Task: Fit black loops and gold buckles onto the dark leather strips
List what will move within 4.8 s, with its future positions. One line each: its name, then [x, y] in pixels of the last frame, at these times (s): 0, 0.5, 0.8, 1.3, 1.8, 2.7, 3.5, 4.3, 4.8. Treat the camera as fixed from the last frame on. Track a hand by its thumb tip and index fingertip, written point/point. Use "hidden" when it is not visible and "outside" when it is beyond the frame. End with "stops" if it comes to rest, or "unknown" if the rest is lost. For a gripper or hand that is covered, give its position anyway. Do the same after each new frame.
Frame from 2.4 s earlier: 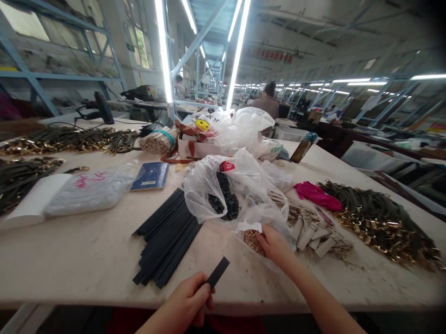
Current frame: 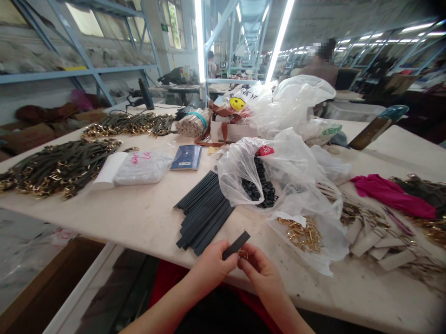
dark leather strip: [233, 248] [249, 254] [240, 259] [243, 254] [246, 258] [244, 258] [242, 241] [232, 246] [232, 251]
small black loop: hidden hidden hidden hidden hidden hidden hidden [246, 236] [242, 246]
left hand: [238, 255]/[236, 262] [239, 261]/[243, 271] [244, 264]/[242, 267] [245, 259]/[240, 265] [247, 264]/[241, 267] [242, 263]/[234, 268] [242, 244]/[239, 248] [235, 246]/[235, 251] [238, 256]/[244, 247]
right hand: [241, 260]/[239, 247] [246, 254]/[244, 248] [246, 254]/[247, 263] [248, 248]/[246, 255] [253, 252]/[250, 257] [243, 258]/[248, 260] [267, 201]/[265, 203] [248, 238]/[249, 239] [244, 243]/[243, 244]

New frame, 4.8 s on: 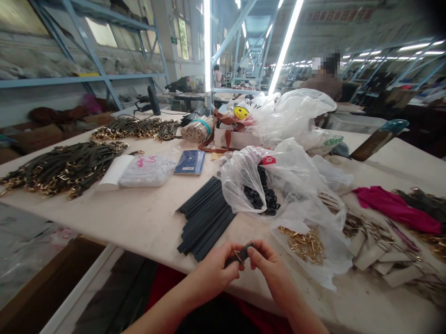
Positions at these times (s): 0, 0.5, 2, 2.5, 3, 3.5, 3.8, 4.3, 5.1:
dark leather strip: [235, 257] [233, 266] [249, 285] [244, 283] [149, 210] [138, 220] stops
dark leather strip: hidden hidden hidden hidden hidden [213, 235] [232, 246] [225, 271] [237, 248]
gold buckle: [239, 258] [242, 265] hidden hidden [157, 201] stops
left hand: [240, 263]/[246, 254] [240, 269]/[234, 255] [251, 287]/[245, 301] [251, 297]/[245, 317] [155, 210]/[153, 213] [212, 243]/[219, 229] [235, 248]/[250, 243] [237, 255]/[244, 245] [238, 250]/[240, 262]
right hand: [246, 250]/[245, 251] [246, 264]/[239, 264] [253, 283]/[245, 285] [253, 284]/[241, 283] [218, 257]/[209, 245] [220, 247]/[214, 248] [268, 233]/[260, 226] [268, 207]/[268, 207] [252, 241]/[249, 236]

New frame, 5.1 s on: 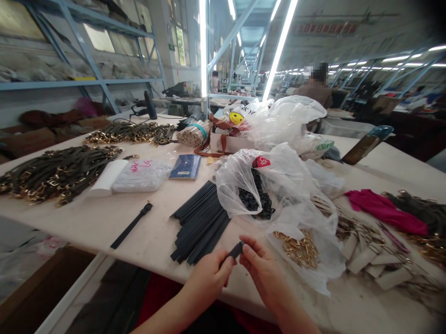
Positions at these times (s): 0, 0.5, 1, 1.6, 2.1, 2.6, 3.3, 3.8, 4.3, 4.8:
dark leather strip: [231, 255] [239, 273] [239, 267] [238, 260] [222, 258] [226, 258] [231, 264] [236, 280] [232, 270] [231, 260]
gold buckle: hidden hidden hidden [264, 245] [234, 265] [240, 256] [231, 263] [229, 277] [231, 266] hidden
small black loop: [241, 245] [237, 273] hidden hidden hidden hidden hidden hidden hidden hidden
left hand: [232, 257]/[234, 269] [234, 280]/[238, 291] unknown
right hand: [245, 247]/[243, 242] [240, 276]/[237, 272] [264, 247]/[261, 248] [269, 250]/[268, 254] [235, 275]/[235, 247] [242, 258]/[242, 254] [236, 266]/[235, 270] [235, 283]/[238, 287] [250, 258]/[240, 263] [263, 212]/[261, 213]

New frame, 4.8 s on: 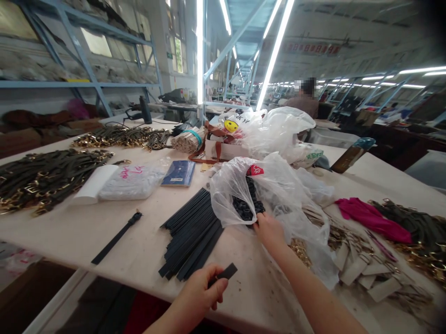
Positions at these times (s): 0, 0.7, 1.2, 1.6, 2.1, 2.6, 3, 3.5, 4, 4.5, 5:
dark leather strip: [223, 276] [214, 276] [213, 280] [216, 281] [214, 285] [211, 290] [216, 300] [218, 311] [218, 312] [219, 327] [226, 330]
small black loop: hidden [230, 263] [228, 266] [225, 275] [221, 279] [218, 287] hidden hidden hidden hidden hidden
left hand: [226, 282]/[226, 284] [221, 274]/[219, 284] [219, 282]/[217, 293] [220, 284]/[218, 292] [220, 287]/[218, 288] [212, 291]/[216, 272] [220, 300]/[214, 287] [224, 320]/[228, 311] [219, 323]/[223, 309] outside/[224, 320] outside/[227, 316]
right hand: [256, 222]/[255, 223] [229, 267]/[232, 264] [230, 265]/[227, 260] [230, 269]/[227, 269] [223, 278]/[221, 279] [235, 278]/[223, 291] [226, 295]/[223, 298] [235, 287]/[239, 304] [227, 304]/[227, 312] [226, 325]/outside [226, 320]/[226, 327]

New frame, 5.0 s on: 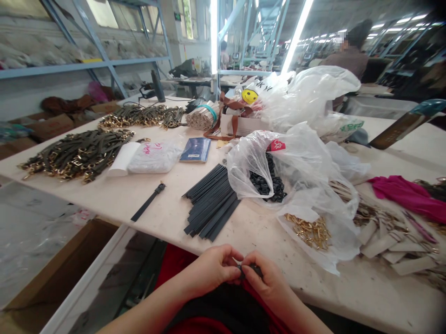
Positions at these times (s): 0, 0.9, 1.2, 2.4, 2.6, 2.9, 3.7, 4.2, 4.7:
dark leather strip: [242, 272] [235, 263] [235, 269] [146, 213] stops
dark leather strip: hidden hidden hidden hidden hidden [218, 215] [237, 256] [243, 253] [251, 228]
left hand: [239, 276]/[242, 264] [232, 269]/[228, 284] [237, 276]/[235, 294] [212, 201]/[212, 203] [210, 198]/[213, 200] [209, 205]/[209, 204] [233, 249]/[236, 249] [245, 258]/[250, 250] [221, 217]/[220, 207]
right hand: [242, 267]/[241, 272] [242, 262]/[237, 261] [240, 270]/[234, 267] [233, 238]/[228, 232] [234, 236]/[229, 231] [242, 235]/[233, 244] [265, 219]/[259, 215] [267, 215]/[261, 211] [259, 230]/[256, 229]

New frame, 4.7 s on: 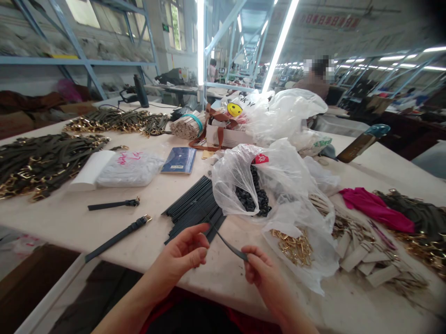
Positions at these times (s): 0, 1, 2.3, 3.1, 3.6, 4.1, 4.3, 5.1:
dark leather strip: [238, 252] [211, 268] [229, 268] [229, 261] [231, 282] [231, 256] [226, 259] [219, 267]
gold buckle: hidden hidden hidden hidden [277, 249] [254, 257] [235, 272] [236, 254]
left hand: [205, 247]/[204, 232] [222, 252]/[227, 245] [225, 267]/[226, 281] [224, 263]/[224, 276] [232, 287]/[231, 295] [236, 266]/[236, 264] [233, 268]/[233, 271] [219, 270]/[220, 278]
right hand: [246, 255]/[243, 253] [260, 202]/[258, 198] [238, 263]/[239, 261] [286, 249]/[286, 253] [281, 251]/[281, 256] [257, 259]/[259, 264] [235, 268]/[239, 279] [239, 255]/[239, 256]

